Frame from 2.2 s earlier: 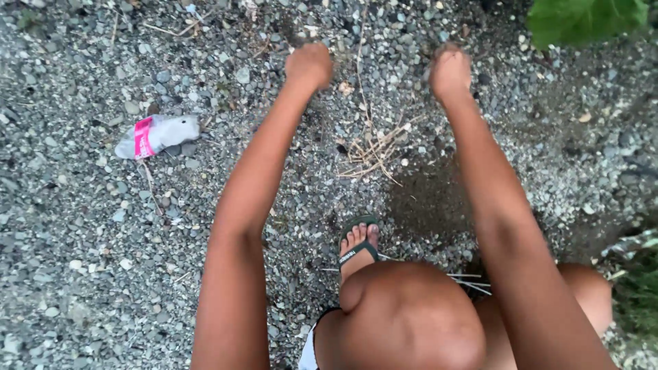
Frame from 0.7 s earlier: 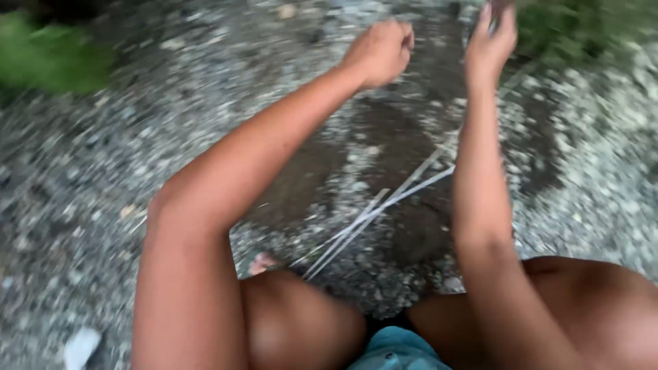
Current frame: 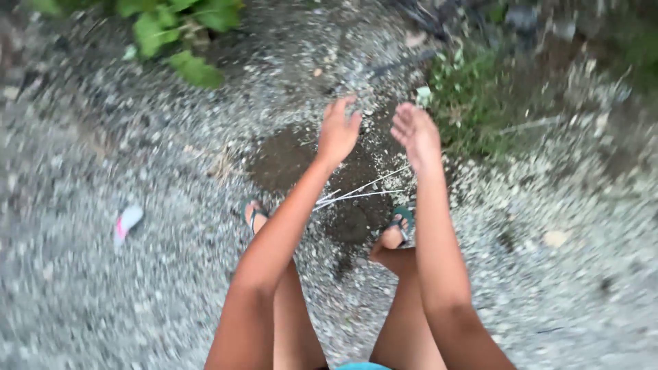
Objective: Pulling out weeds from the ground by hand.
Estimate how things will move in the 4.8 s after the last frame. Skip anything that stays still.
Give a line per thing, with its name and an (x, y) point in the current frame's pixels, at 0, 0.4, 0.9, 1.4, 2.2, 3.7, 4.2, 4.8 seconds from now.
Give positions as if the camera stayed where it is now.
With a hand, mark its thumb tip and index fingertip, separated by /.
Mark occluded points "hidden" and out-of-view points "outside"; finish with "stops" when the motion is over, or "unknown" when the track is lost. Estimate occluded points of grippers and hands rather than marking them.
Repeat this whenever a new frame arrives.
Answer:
left hand: (357, 112)/(353, 98) (205, 189)/(196, 177) outside outside outside outside outside (112, 0)/(119, 7)
right hand: (415, 105)/(403, 104) (326, 139)/(321, 140) (109, 161)/(114, 163) outside outside (51, 5)/(63, 8) outside (134, 24)/(142, 29)

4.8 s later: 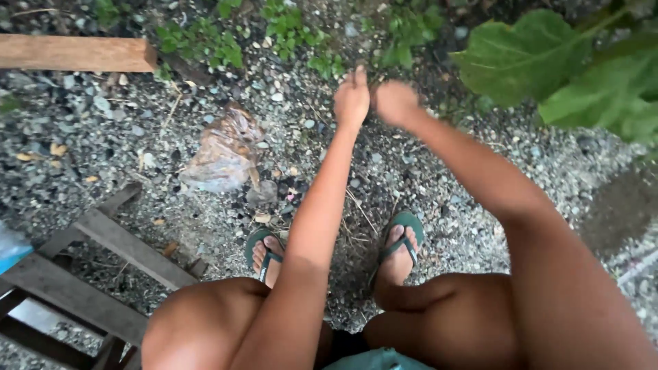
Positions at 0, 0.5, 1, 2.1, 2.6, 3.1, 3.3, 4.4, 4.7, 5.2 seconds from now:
bunch of leafy green weeds: hidden hidden hidden (374, 130) (381, 119) (422, 140) (423, 146) (422, 143) stops
left hand: (360, 72)/(362, 77) (344, 59)/(355, 61) (355, 76)/(364, 82) (364, 95)/(365, 100) (374, 92)/(372, 92) (417, 115)/(418, 106) (417, 122)/(417, 115) (418, 124)/(420, 118) (421, 123)/(419, 117) (411, 97)/(411, 101)
right hand: (379, 97)/(383, 98) (384, 39)/(393, 4) (425, 10)/(432, 4) (406, 72)/(412, 53) (402, 62)/(409, 65) (461, 113)/(479, 94) (470, 127)/(477, 114) (468, 111)/(474, 98) (468, 113)/(468, 109) (429, 95)/(430, 88)

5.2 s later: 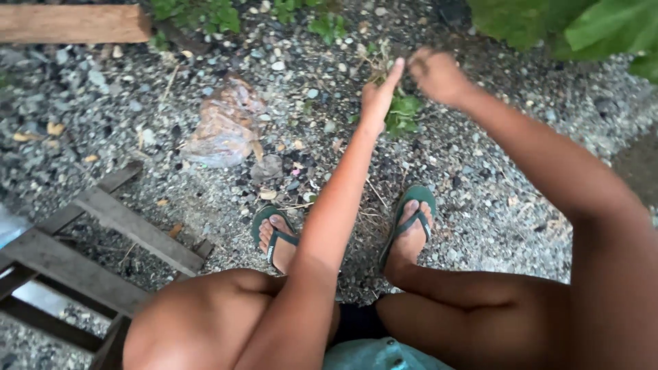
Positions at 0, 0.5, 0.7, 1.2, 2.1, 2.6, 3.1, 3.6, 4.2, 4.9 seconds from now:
bunch of leafy green weeds: (398, 103) (307, 86) (299, 81) stops
small green weed clump: (291, 7) (291, 7) (291, 7) (284, 7) (296, 51) hidden hidden hidden hidden hidden
left hand: (396, 68)/(397, 73) (327, 88)/(326, 57) (313, 23)/(313, 15) (290, 8)/(287, 3) (301, 47)/(299, 42) (305, 21)/(301, 15) (317, 78)/(306, 74) (328, 48)/(322, 11) (323, 56)/(315, 19) (328, 43)/(316, 17)
right hand: (414, 65)/(416, 59) (344, 37)/(346, 35) (317, 24)/(316, 2) (353, 32)/(357, 20) (334, 92)/(330, 72) (387, 2)/outside outside/(391, 0) outside outside outside

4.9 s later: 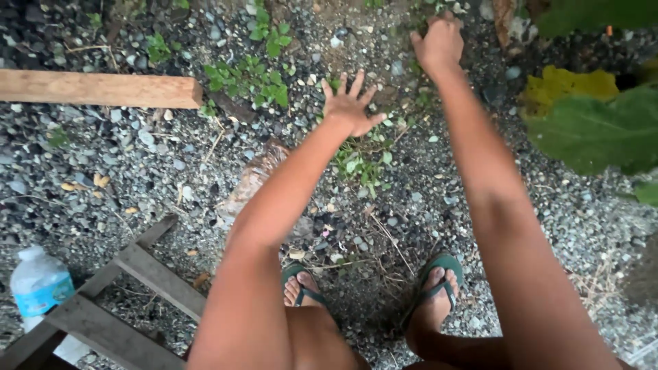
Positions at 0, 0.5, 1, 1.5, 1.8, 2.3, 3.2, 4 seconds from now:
broad green weed clump: (247, 81) (247, 81) (247, 81) (247, 81) (229, 88) (214, 83) (206, 76) hidden
green weed sprig: (269, 31) (269, 31) (269, 31) (269, 31) (269, 31) (269, 31) (269, 31) (295, 29)
left hand: (387, 116)/(374, 86) (386, 121)/(375, 85) (386, 122)/(377, 83) (303, 81)/(303, 58) (272, 64)/(262, 54) (250, 66)/(250, 67) (252, 71)/(247, 49) (251, 73)/(250, 71)
right hand: (413, 36)/(429, 26) (421, 28)/(428, 17) (416, 30)/(427, 18) (360, 131)/(355, 94) (329, 138)/(325, 114) (336, 131)/(333, 112) (292, 103)/(284, 93) (290, 36)/(290, 30)

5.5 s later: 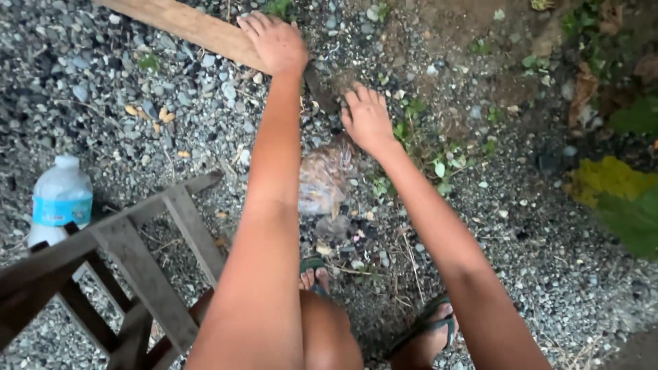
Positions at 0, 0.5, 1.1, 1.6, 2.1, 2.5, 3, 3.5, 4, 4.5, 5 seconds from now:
small green weed sprig: (278, 7) (279, 18) (419, 70) hidden hidden hidden hidden hidden hidden hidden hidden
left hand: (292, 23)/(268, 15) (291, 28)/(289, 24) (400, 79)/(402, 78) (403, 34)/(411, 11) outside outside (419, 45)/(422, 38) outside outside (404, 63)/(397, 62) outside
right hand: (346, 112)/(347, 92) (362, 105)/(364, 87) (408, 92)/(410, 79) (402, 97)/(431, 71) (398, 101)/(428, 71) (400, 100)/(431, 73) (400, 100)/(430, 74) (401, 102)/(432, 75) (403, 101)/(433, 75) stops

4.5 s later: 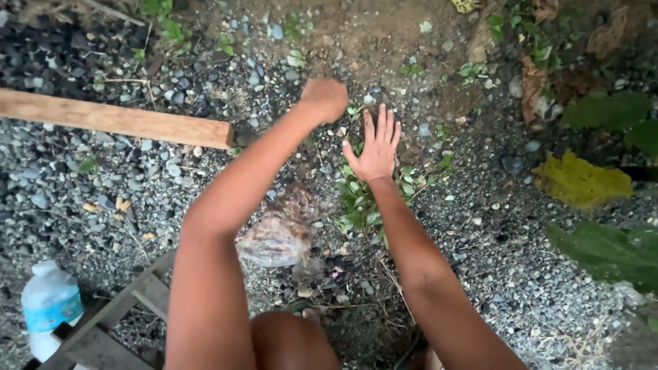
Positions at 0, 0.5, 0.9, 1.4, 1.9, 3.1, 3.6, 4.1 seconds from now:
left hand: (340, 99)/(335, 98) (334, 17)/(336, 22) (340, 17)/(337, 18) (409, 77)/(410, 62) (438, 56)/(437, 50) unknown
right hand: (345, 142)/(369, 109) (347, 139)/(371, 106) (347, 140)/(372, 107) (348, 139)/(373, 109) (347, 140)/(376, 108) (285, 115)/(306, 81) (291, 109)/(312, 75) (290, 110)/(312, 76)

